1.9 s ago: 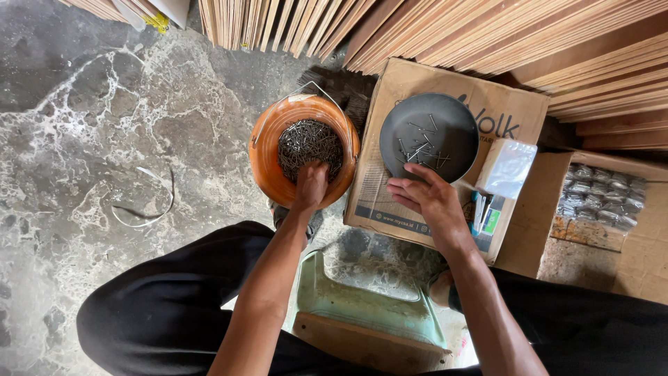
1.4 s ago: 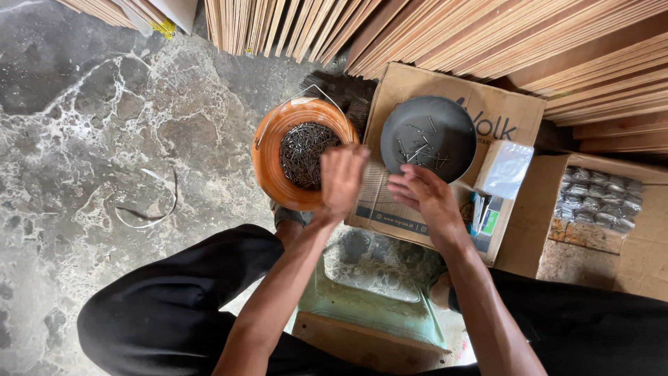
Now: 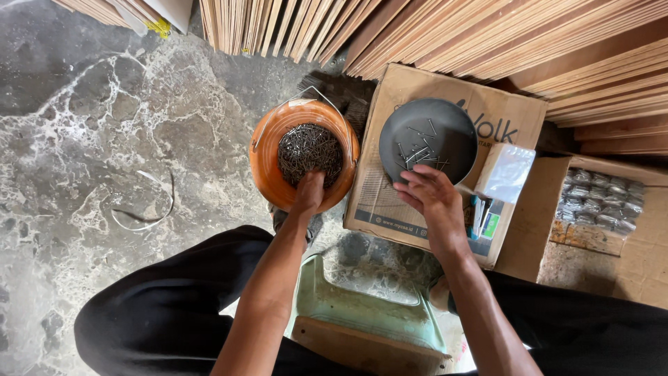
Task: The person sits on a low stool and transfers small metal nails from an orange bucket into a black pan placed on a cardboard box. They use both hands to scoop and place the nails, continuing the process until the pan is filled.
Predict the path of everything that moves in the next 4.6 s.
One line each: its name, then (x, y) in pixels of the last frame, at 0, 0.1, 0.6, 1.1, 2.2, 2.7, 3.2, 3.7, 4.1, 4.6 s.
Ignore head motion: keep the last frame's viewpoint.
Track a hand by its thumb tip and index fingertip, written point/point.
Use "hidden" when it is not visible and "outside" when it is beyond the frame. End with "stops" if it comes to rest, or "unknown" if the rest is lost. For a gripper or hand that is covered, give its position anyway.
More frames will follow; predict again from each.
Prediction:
small bunch of metal nails: hidden hidden (343, 155) (428, 175) hidden hidden hidden hidden hidden hidden
small bunch of metal nails: hidden hidden hidden hidden hidden (320, 160) (418, 169) hidden hidden hidden
left hand: (320, 185)/(324, 177) (318, 185)/(323, 176) (346, 169)/(349, 157) (424, 193)/(433, 184) (330, 183)/(325, 171) (328, 171)/(327, 164) (412, 196)/(423, 183) (316, 182)/(322, 170) (335, 184)/(328, 168) (321, 187)/(322, 176)
right hand: (414, 187)/(415, 167) (415, 187)/(416, 167) (415, 186)/(409, 175) (440, 172)/(423, 164) (412, 193)/(411, 172) (405, 195)/(403, 177) (430, 175)/(415, 170) (414, 190)/(410, 175) (401, 193)/(398, 173) (401, 195)/(396, 175)

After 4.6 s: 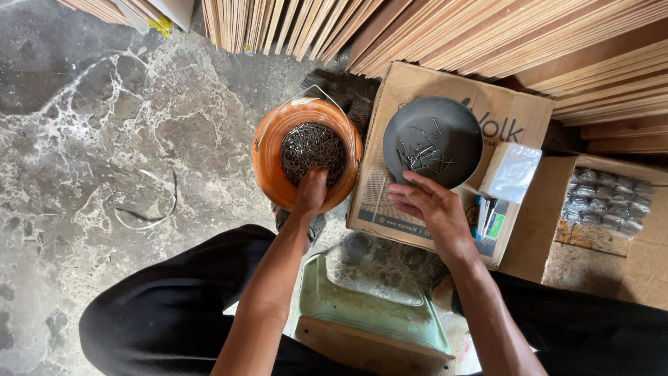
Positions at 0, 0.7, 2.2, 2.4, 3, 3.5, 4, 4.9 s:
small bunch of metal nails: hidden hidden hidden hidden (320, 166) (428, 179) hidden hidden
left hand: (325, 185)/(326, 174) (430, 203)/(426, 195) (329, 182)/(330, 171) (330, 183)/(329, 168) (331, 178)/(329, 180) (417, 185)/(430, 187) (335, 151)/(344, 137) (327, 184)/(328, 170)
right hand: (408, 193)/(402, 173) (433, 178)/(416, 169) (411, 193)/(409, 173) (410, 194)/(408, 174) (408, 196)/(406, 174) (435, 175)/(420, 174) (461, 166)/(465, 159) (419, 176)/(402, 173)

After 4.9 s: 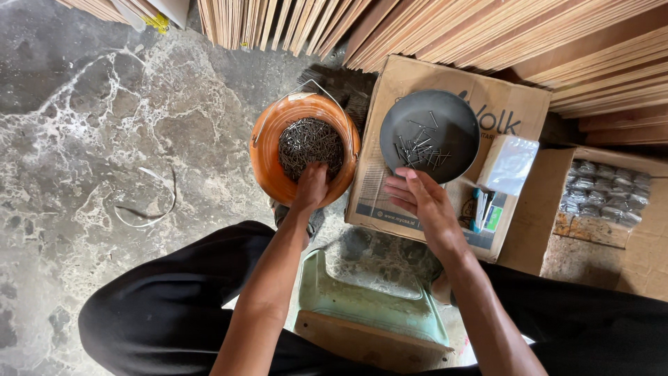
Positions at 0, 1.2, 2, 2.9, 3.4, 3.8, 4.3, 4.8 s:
small bunch of metal nails: hidden hidden hidden (400, 177) (425, 182) (429, 164) hidden hidden
left hand: (325, 181)/(326, 167) (362, 143)/(362, 135) (327, 183)/(326, 174) (399, 181)/(400, 170) (423, 205)/(427, 187) (328, 155)/(330, 147) (330, 185)/(327, 174) (324, 177)/(323, 162)
right hand: (413, 172)/(396, 169) (448, 165)/(434, 158) (405, 185)/(404, 167) (409, 178)/(385, 192) (431, 174)/(418, 172) (446, 166)/(439, 162) (423, 178)/(426, 156) (407, 186)/(407, 167)

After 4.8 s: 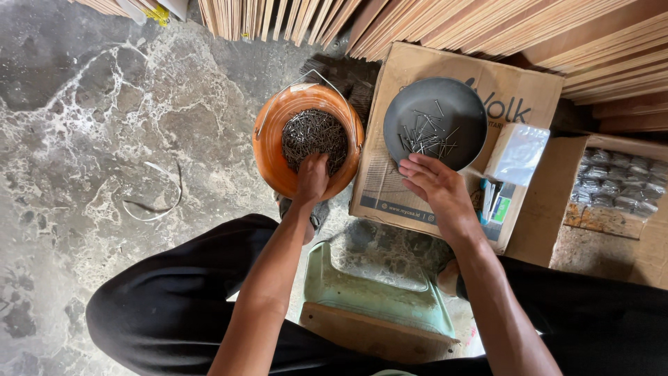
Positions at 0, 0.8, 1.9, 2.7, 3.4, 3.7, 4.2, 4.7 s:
small bunch of metal nails: hidden hidden hidden (341, 148) (417, 150) hidden hidden hidden
left hand: (327, 169)/(326, 153) (359, 137)/(360, 126) (324, 171)/(325, 166) (341, 165)/(342, 151) (308, 164)/(313, 143) (322, 174)/(323, 160) (321, 174)/(327, 167) (315, 171)/(316, 163)
right hand: (409, 176)/(410, 156) (452, 153)/(435, 149) (383, 198)/(372, 185) (369, 186)/(372, 178) (430, 147)/(446, 142) (358, 176)/(352, 155) (354, 191)/(341, 182) (359, 191)/(349, 183)

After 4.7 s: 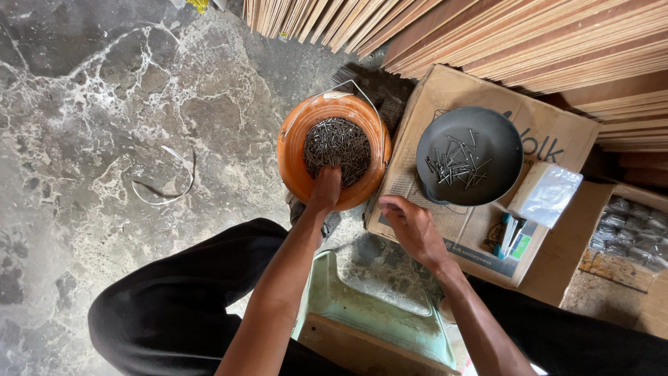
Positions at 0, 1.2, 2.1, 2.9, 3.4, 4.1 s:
small bunch of metal nails: hidden hidden hidden (439, 190) (468, 177) hidden
left hand: (335, 180)/(336, 172) (431, 196)/(439, 186) (343, 176)/(349, 163) (429, 194)/(445, 191) (348, 168)/(352, 160) (345, 180)/(347, 168)
right hand: (387, 212)/(377, 202) (462, 184)/(448, 176) (402, 206)/(400, 190) (443, 182)/(420, 189) (462, 184)/(486, 172) (401, 208)/(397, 188)

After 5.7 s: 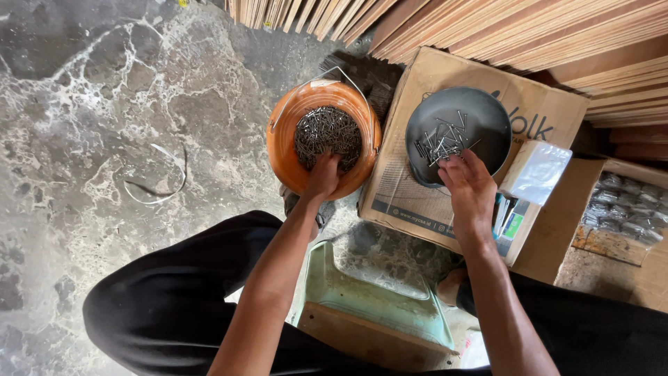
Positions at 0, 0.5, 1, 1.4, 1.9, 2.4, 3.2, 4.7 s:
small bunch of metal nails: hidden hidden (342, 144) (436, 166) (453, 155) hidden hidden hidden
left hand: (339, 167)/(339, 158) (336, 170)/(336, 164) (331, 147)/(340, 144) (429, 183)/(431, 180) (344, 156)/(343, 152) (336, 168)/(335, 160) (413, 175)/(414, 167) (334, 172)/(336, 158)
right hand: (451, 166)/(463, 150) (420, 178)/(421, 156) (414, 178)/(414, 160) (442, 166)/(437, 155) (447, 168)/(459, 151) (419, 176)/(423, 155) (435, 163)/(422, 162) (430, 166)/(414, 163)

